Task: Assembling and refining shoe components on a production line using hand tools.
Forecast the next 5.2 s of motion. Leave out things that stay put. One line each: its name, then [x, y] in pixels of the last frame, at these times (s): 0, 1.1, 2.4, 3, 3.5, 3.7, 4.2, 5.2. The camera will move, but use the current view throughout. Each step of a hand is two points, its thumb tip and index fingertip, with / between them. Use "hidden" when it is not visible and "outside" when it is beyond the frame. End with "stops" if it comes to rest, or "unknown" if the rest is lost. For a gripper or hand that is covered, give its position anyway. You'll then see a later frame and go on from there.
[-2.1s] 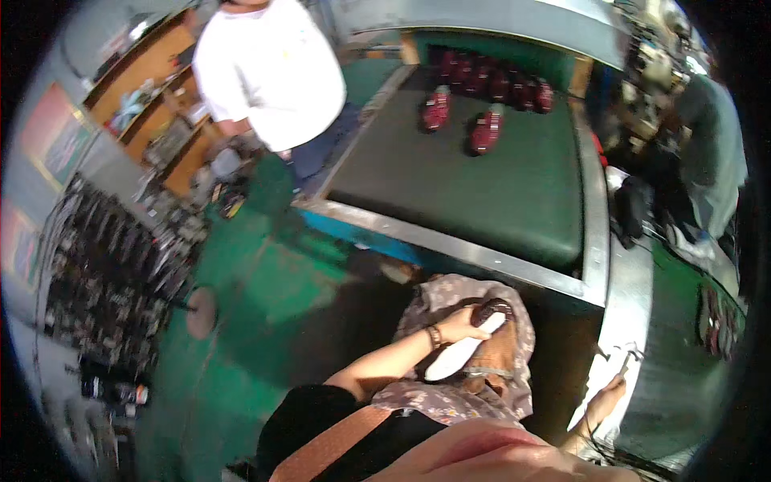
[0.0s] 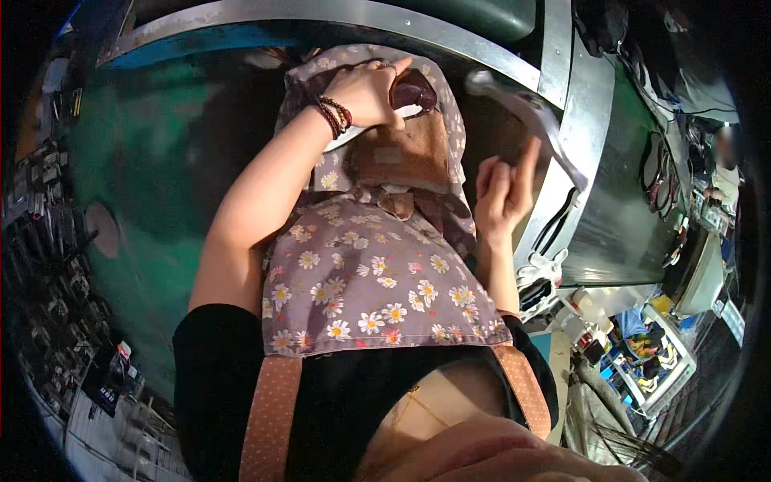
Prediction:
burgundy patent shoe with white insole: [383, 108] [357, 101] [380, 127] [369, 140] [383, 127] [402, 124] [379, 123] [398, 121]
cobbler's hammer: [532, 130] [499, 127] [560, 176] stops
metal lasting pliers: [559, 219] [559, 219] [563, 209] [596, 203] [405, 138] [404, 151] [404, 72] [376, 152]
left hand: [396, 121]/[403, 59] [392, 105]/[413, 60] [323, 80]/[343, 63] [332, 149]/[304, 113] [347, 169]/[326, 115] [360, 157]/[338, 113] [345, 165]/[313, 120] [372, 162]/[327, 109]
right hand: [498, 166]/[527, 133] [477, 154]/[493, 132] [545, 219]/[550, 225] [583, 215]/[577, 200] [413, 166]/[408, 170] [406, 173]/[406, 161] [404, 106]/[423, 110] [396, 180]/[394, 195]

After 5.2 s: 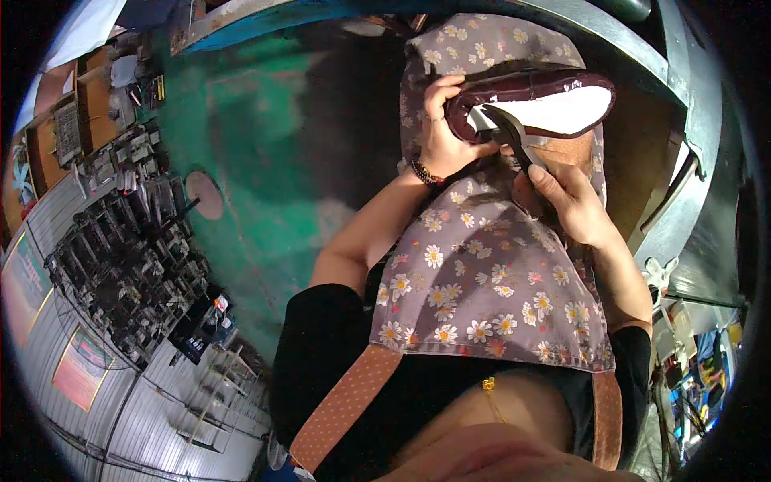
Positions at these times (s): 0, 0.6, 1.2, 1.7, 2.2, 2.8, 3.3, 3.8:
metal lasting pliers: [512, 139] [513, 138] [521, 137] [512, 138] [517, 139] [511, 135] [519, 140] [532, 151]
left hand: [502, 145]/[455, 88] [503, 141]/[461, 101] [505, 145]/[456, 97] [502, 139]/[461, 100] [507, 142]/[464, 100] [505, 137]/[465, 97] [510, 142]/[465, 97] [523, 143]/[470, 99]
right hand: [532, 171]/[527, 184] [531, 154]/[524, 188] [536, 168]/[537, 182] [538, 148]/[519, 176] [540, 155]/[520, 183] [528, 164]/[539, 166] [530, 173]/[527, 177] [557, 183]/[569, 173]

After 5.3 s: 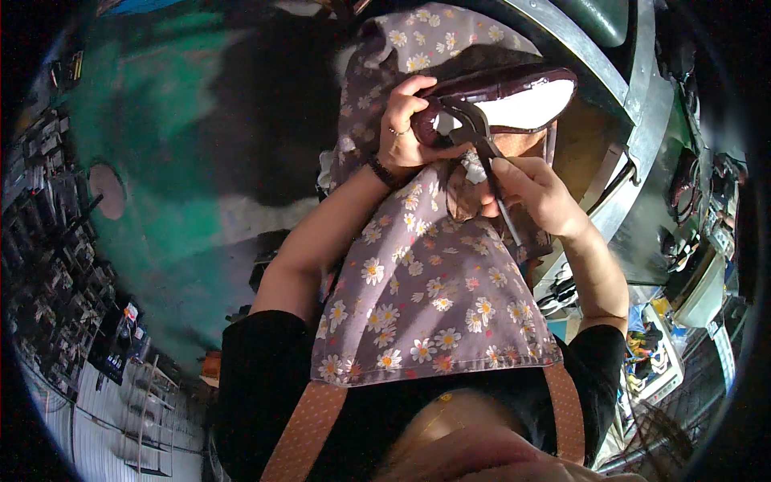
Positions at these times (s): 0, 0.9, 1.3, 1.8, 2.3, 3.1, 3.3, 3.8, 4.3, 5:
metal lasting pliers: [482, 139] [487, 131] [477, 132] [469, 151] [473, 148] [475, 159] [477, 157] [515, 142] [546, 149] [477, 123]
left hand: [466, 147]/[424, 102] [471, 151]/[428, 100] [468, 147]/[421, 104] [462, 155]/[427, 112] [459, 155]/[423, 120] [460, 160]/[429, 119] [462, 156]/[439, 120] [471, 147]/[449, 115] [471, 144]/[443, 110] [470, 143]/[436, 84]
right hand: [494, 169]/[490, 194] [523, 167]/[531, 149] [512, 160]/[523, 151] [480, 178]/[490, 178] [487, 185]/[497, 196] [487, 196]/[502, 204] [488, 195]/[499, 201] [501, 169]/[513, 165] [495, 164]/[496, 155] [489, 160]/[499, 154]

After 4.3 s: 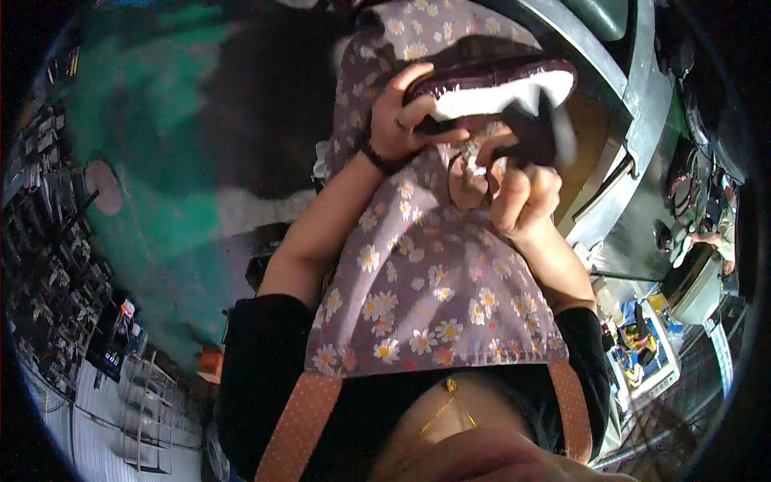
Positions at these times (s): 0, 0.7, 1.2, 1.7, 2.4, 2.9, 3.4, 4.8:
burgundy patent shoe with white insole: [492, 92] [491, 94] [494, 94] [487, 89] [492, 88] [487, 86] [459, 129] [440, 104]
metal lasting pliers: [536, 135] [467, 107] [470, 124] [449, 103] [431, 107] [536, 151] [601, 142] [529, 130]
left hand: [460, 132]/[430, 97] [460, 131]/[422, 71] [460, 133]/[429, 73] [457, 128]/[420, 66] [462, 130]/[433, 67] [458, 122]/[425, 64] [430, 161]/[424, 29] [474, 27]/[462, 9]
right hand: [483, 151]/[485, 142] [478, 147]/[488, 142] [469, 154]/[485, 133] [462, 135]/[480, 136] [464, 132]/[479, 126] [478, 143]/[481, 137] [551, 124]/[544, 125] [455, 136]/[455, 110]

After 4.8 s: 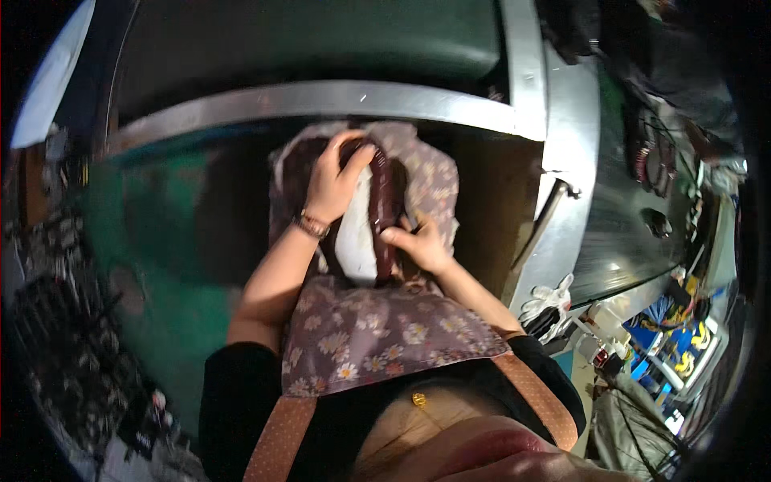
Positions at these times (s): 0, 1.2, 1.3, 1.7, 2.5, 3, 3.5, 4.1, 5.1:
burgundy patent shoe with white insole: [365, 214] [345, 207] [344, 206] [351, 211] [352, 225] [352, 229] [352, 229] [357, 211] [361, 220]
cobbler's hammer: [547, 214] [547, 214] [547, 214] [547, 214] [541, 201] [540, 198] [543, 193] [447, 166] [393, 195]
metal lasting pliers: [410, 217] [527, 203] [537, 211] [554, 233] [552, 249] stops
left hand: [365, 152]/[359, 138] [321, 145]/[334, 136] [317, 144]/[330, 135] [344, 145]/[347, 133] [355, 157]/[343, 140] [284, 471]/[329, 446] unknown
right hand: [382, 235]/[385, 213] [495, 206]/[488, 213] [511, 205]/[505, 214] [540, 244]/[548, 245] [524, 199]/[542, 194] [534, 197]/[551, 194] [534, 202]/[545, 195] [440, 196]/[443, 163] [412, 222]/[397, 193]

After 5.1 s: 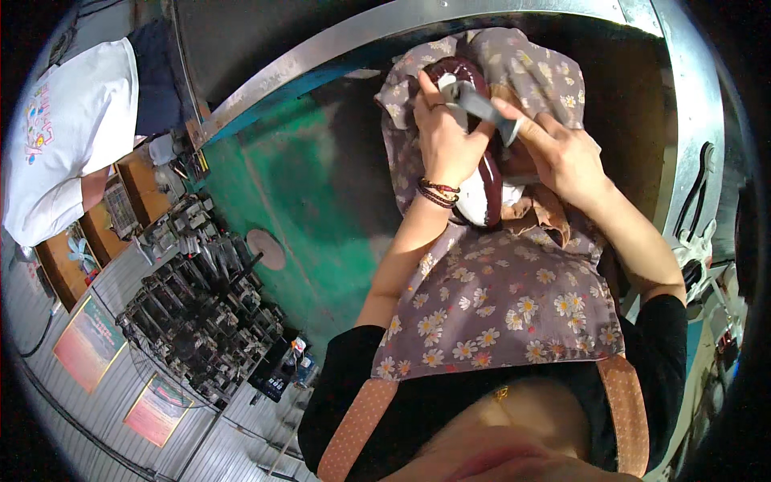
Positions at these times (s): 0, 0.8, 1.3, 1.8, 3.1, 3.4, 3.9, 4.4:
burgundy patent shoe with white insole: [470, 151] [468, 140] [469, 143] [468, 146] [514, 216] [501, 198] [491, 210] [527, 237]
cobbler's hammer: [492, 118] [533, 44] [482, 54] [546, 98] [700, 165] stops
left hand: [485, 123]/[421, 69] [485, 124]/[413, 74] [491, 124]/[418, 72] [487, 112]/[418, 60] [560, 166]/[473, 58] [514, 131]/[512, 87] [470, 174]/[518, 145] [510, 213]/[546, 158]
right hand: [534, 147]/[506, 110] [539, 98]/[526, 45] [528, 98]/[493, 60] [538, 129]/[528, 97] [554, 132]/[523, 52] [527, 126]/[484, 61] [541, 139]/[450, 68] [591, 180]/[478, 85]

